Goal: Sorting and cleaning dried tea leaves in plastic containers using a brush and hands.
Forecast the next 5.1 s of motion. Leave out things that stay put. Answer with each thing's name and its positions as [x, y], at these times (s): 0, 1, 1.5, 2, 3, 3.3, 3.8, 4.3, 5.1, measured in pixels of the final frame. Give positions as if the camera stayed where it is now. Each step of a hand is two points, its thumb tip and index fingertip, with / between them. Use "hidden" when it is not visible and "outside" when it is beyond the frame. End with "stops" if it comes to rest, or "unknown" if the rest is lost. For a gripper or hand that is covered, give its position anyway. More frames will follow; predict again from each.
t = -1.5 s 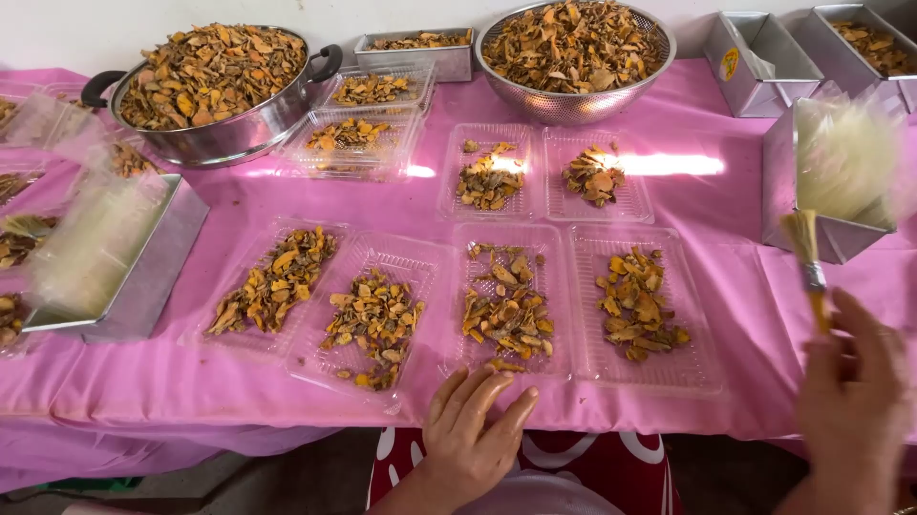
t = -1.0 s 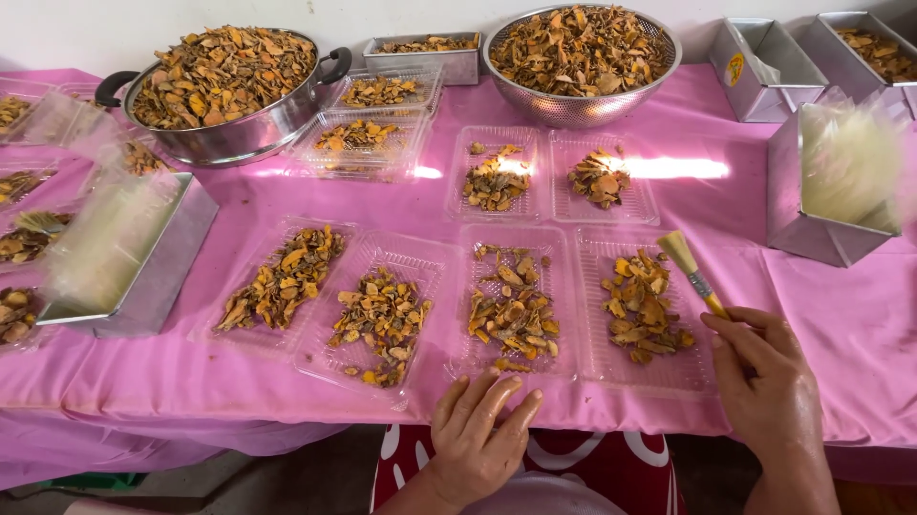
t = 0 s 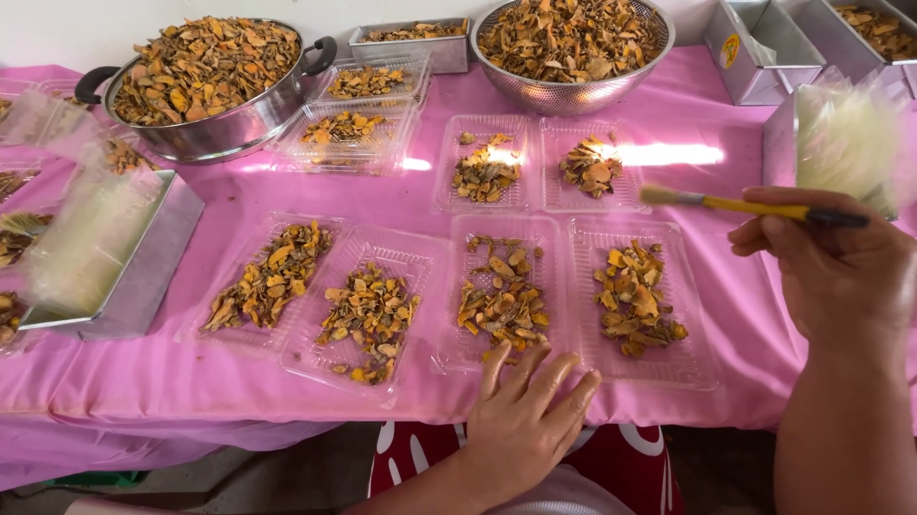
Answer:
yellow-handled paintbrush: [748, 207] [706, 235] [690, 261] [736, 234] [750, 228] [748, 228] [748, 229] [741, 250] [727, 163]
dried brown slice: hidden hidden hidden hidden hidden [609, 283] [611, 292] [620, 242] [620, 195]
left hand: [591, 400]/[591, 374] [588, 408]/[595, 377] [587, 407]/[596, 377] [594, 393]/[606, 365] [604, 291]/[633, 291] [622, 289]/[611, 282] [603, 285]/[608, 288] [606, 242]/[606, 242] [603, 204]/[605, 189]
right hand: [761, 221]/[760, 196] [715, 240]/[709, 224] [719, 267]/[698, 250] [774, 224]/[752, 210] [785, 209]/[773, 203] [782, 213]/[768, 206] [781, 210]/[766, 206] [766, 223]/[766, 229] [771, 133]/[777, 141]

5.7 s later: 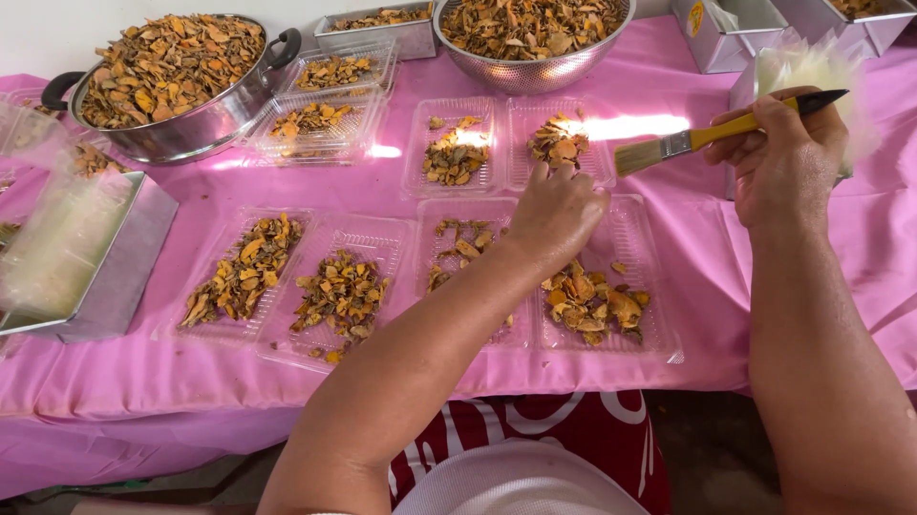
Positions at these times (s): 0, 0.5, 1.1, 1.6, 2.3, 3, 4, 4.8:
yellow-handled paintbrush: [721, 132] [714, 132] [669, 170] [670, 161] [713, 135] [656, 176] [710, 137] [644, 186]
dried brown slice: [578, 207] [588, 234] stops
small dried brown slice: hidden hidden [557, 202] [579, 188] hidden hidden hidden hidden
narrow dried orange slice: hidden hidden hidden hidden hidden [540, 215] [578, 254] [578, 254]
left hand: [587, 219]/[592, 213] [558, 253]/[563, 267] [555, 209]/[552, 204] [575, 191]/[563, 190] [542, 260]/[551, 275] [550, 235]/[558, 220] [539, 239]/[550, 263] [539, 214]/[546, 210]
right hand: [757, 106]/[763, 114] [750, 107]/[757, 114] [695, 140]/[697, 144] [700, 128]/[704, 141] [747, 107]/[753, 112] [691, 152]/[689, 154] [742, 110]/[746, 116] [669, 175]/[662, 166]

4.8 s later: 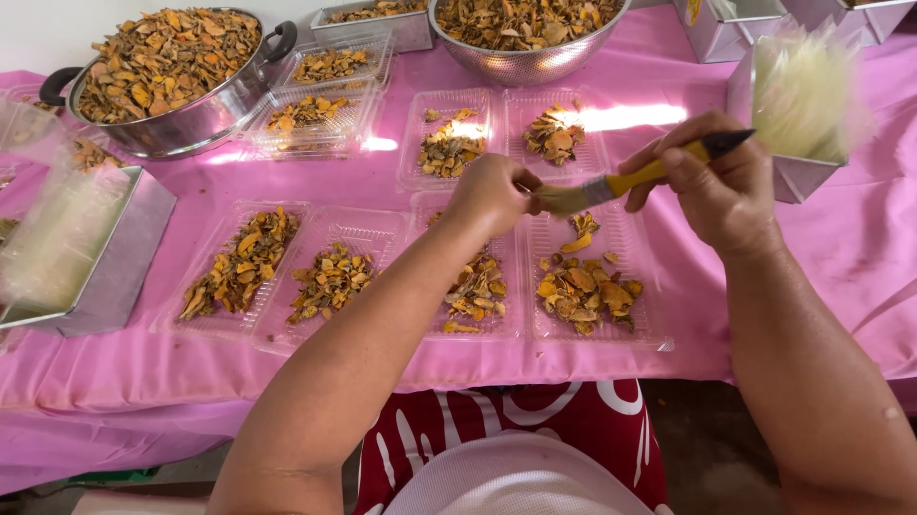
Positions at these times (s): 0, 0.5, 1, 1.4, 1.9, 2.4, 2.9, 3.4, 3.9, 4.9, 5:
yellow-handled paintbrush: [642, 173] [706, 133] [727, 120] [725, 121] [724, 120] [727, 120] [727, 120] [734, 119] stops
dried brown slice: [540, 197] [557, 188] hidden hidden hidden hidden hidden hidden hidden hidden hidden
left hand: [537, 204]/[545, 200] [564, 193]/[559, 187] [544, 249]/[550, 272] [542, 266]/[545, 285] [556, 260]/[599, 238] [585, 247]/[603, 226] [570, 237]/[581, 259] [587, 222]/[590, 242] [589, 234]/[592, 259] [545, 208]/[559, 217] [560, 207]/[556, 227]
right hand: [667, 161]/[660, 153] [735, 100]/[739, 109] [763, 89]/[766, 97] [760, 91]/[765, 98] [757, 93]/[762, 97] [759, 90]/[764, 98] [758, 91]/[764, 96] [768, 91]/[772, 97] [772, 89]/[773, 97] stops

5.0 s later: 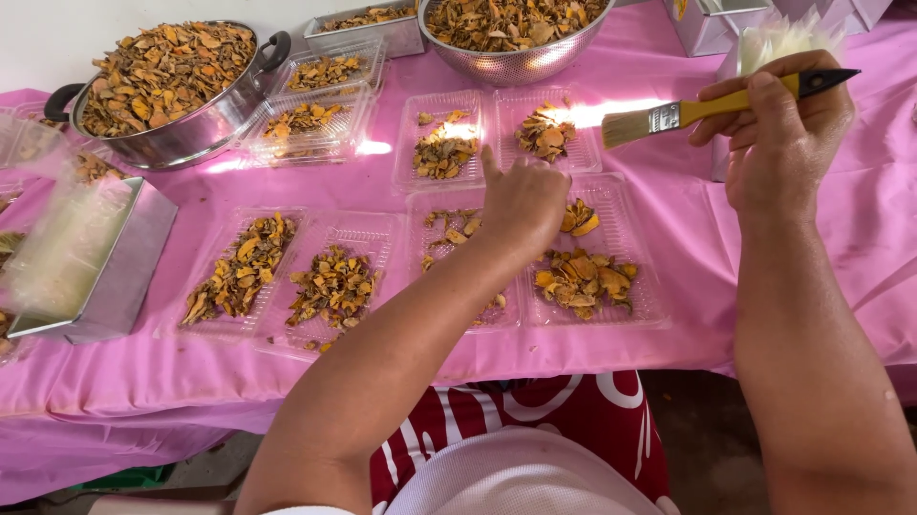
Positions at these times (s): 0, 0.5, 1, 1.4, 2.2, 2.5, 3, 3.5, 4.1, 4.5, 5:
yellow-handled paintbrush: [721, 104] [723, 104] [721, 106] [719, 105] [688, 115] [669, 138] [712, 113] [707, 118] [651, 139] [715, 116] [714, 117]
large dried brown slice: hidden hidden hidden [589, 261] [553, 183] [579, 179] hidden hidden hidden hidden hidden
small dried orange slice: hidden hidden hidden hidden hidden hidden hidden hidden [536, 179] [567, 179] hidden
left hand: [550, 203]/[546, 222] [528, 261]/[541, 286] [594, 291]/[612, 296] [597, 251]/[591, 264] [547, 178]/[550, 173] [572, 170]/[578, 163] [580, 217]/[586, 220] [563, 248]/[562, 271] [528, 184]/[527, 177] [557, 173]/[562, 177] [529, 256]/[538, 284]
right hand: [755, 77]/[758, 84] [758, 74]/[760, 84] [756, 77]/[756, 85] [754, 77]/[756, 85] [710, 88]/[715, 96] [685, 102]/[691, 114] [740, 84]/[748, 90] [732, 87]/[742, 93] [673, 117]/[688, 119] [752, 85]/[757, 94] [748, 88]/[754, 95]

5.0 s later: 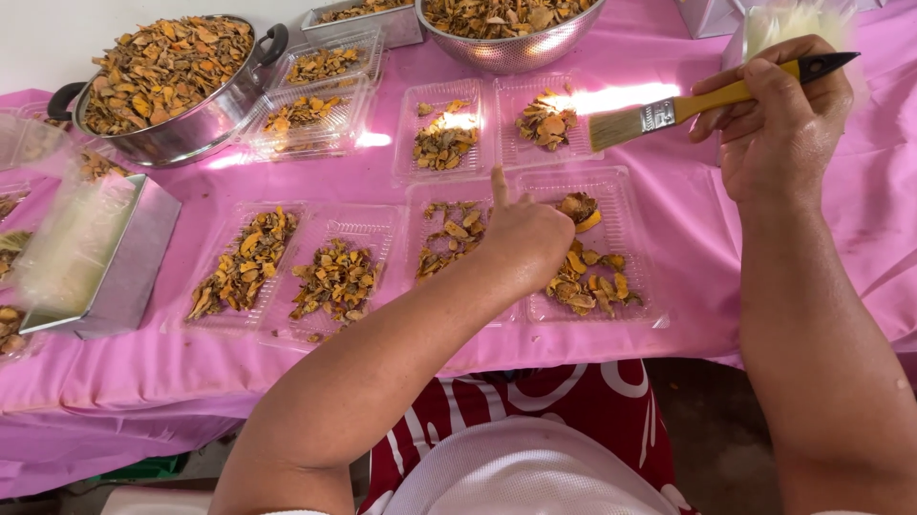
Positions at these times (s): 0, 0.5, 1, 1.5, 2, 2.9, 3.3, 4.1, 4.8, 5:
yellow-handled paintbrush: [715, 99] [716, 98] [714, 99] [670, 142] [689, 119] [721, 97] [719, 95] [668, 121] [673, 111] [709, 102]
small dried brown slice: hidden hidden [548, 247] [548, 167] [552, 158] hidden hidden hidden hidden hidden
dried orange-brown slice: hidden hidden hidden hidden hidden hidden hidden [546, 149] [543, 134] [552, 131]
left hand: [529, 245]/[538, 273] [529, 252]/[538, 275] [517, 242]/[534, 263] [569, 192]/[568, 177] [556, 161]/[551, 147] [576, 235]/[581, 263] [554, 258]/[580, 280] [552, 152]/[535, 135] [553, 137]/[535, 119] [556, 133]/[544, 114]
right hand: [751, 68]/[756, 75] [750, 66]/[759, 73] [747, 68]/[756, 77] [697, 112]/[701, 119] [717, 87]/[725, 95] [755, 67]/[766, 69] [753, 67]/[764, 68] [691, 99]/[695, 101] [712, 92]/[715, 93] [740, 68]/[743, 78]

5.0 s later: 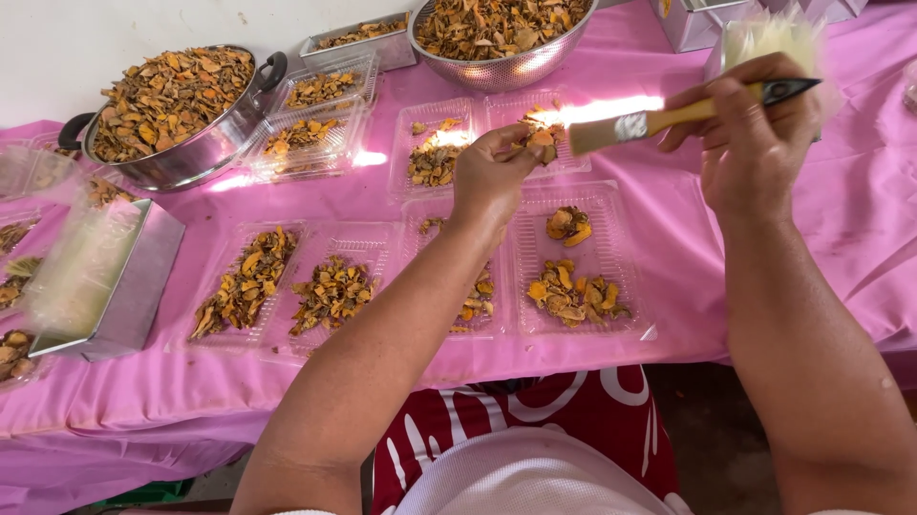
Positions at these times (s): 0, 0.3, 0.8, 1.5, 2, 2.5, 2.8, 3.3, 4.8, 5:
yellow-handled paintbrush: [686, 113] [697, 107] [695, 108] [688, 111] [640, 140] [682, 117] [685, 116] [683, 116] [716, 104] [716, 105]
thin dried tan slice: hidden hidden hidden [555, 274] [523, 188] [553, 183] hidden hidden hidden hidden
left hand: [543, 147]/[532, 129] [577, 188]/[581, 203] [519, 283]/[538, 307] [539, 269]/[558, 282] [522, 201]/[523, 202] [534, 185]/[540, 194] [528, 221]/[543, 238] [525, 251]/[547, 269] [564, 203]/[570, 201] [533, 248]/[539, 268]
right hand: [713, 81]/[717, 90] [728, 79]/[734, 86] [726, 79]/[731, 83] [716, 85]/[723, 89] [650, 115]/[650, 125] [706, 88]/[718, 87] [709, 86]/[714, 91] [708, 87]/[717, 90] [754, 79]/[762, 84] [755, 78]/[764, 83]

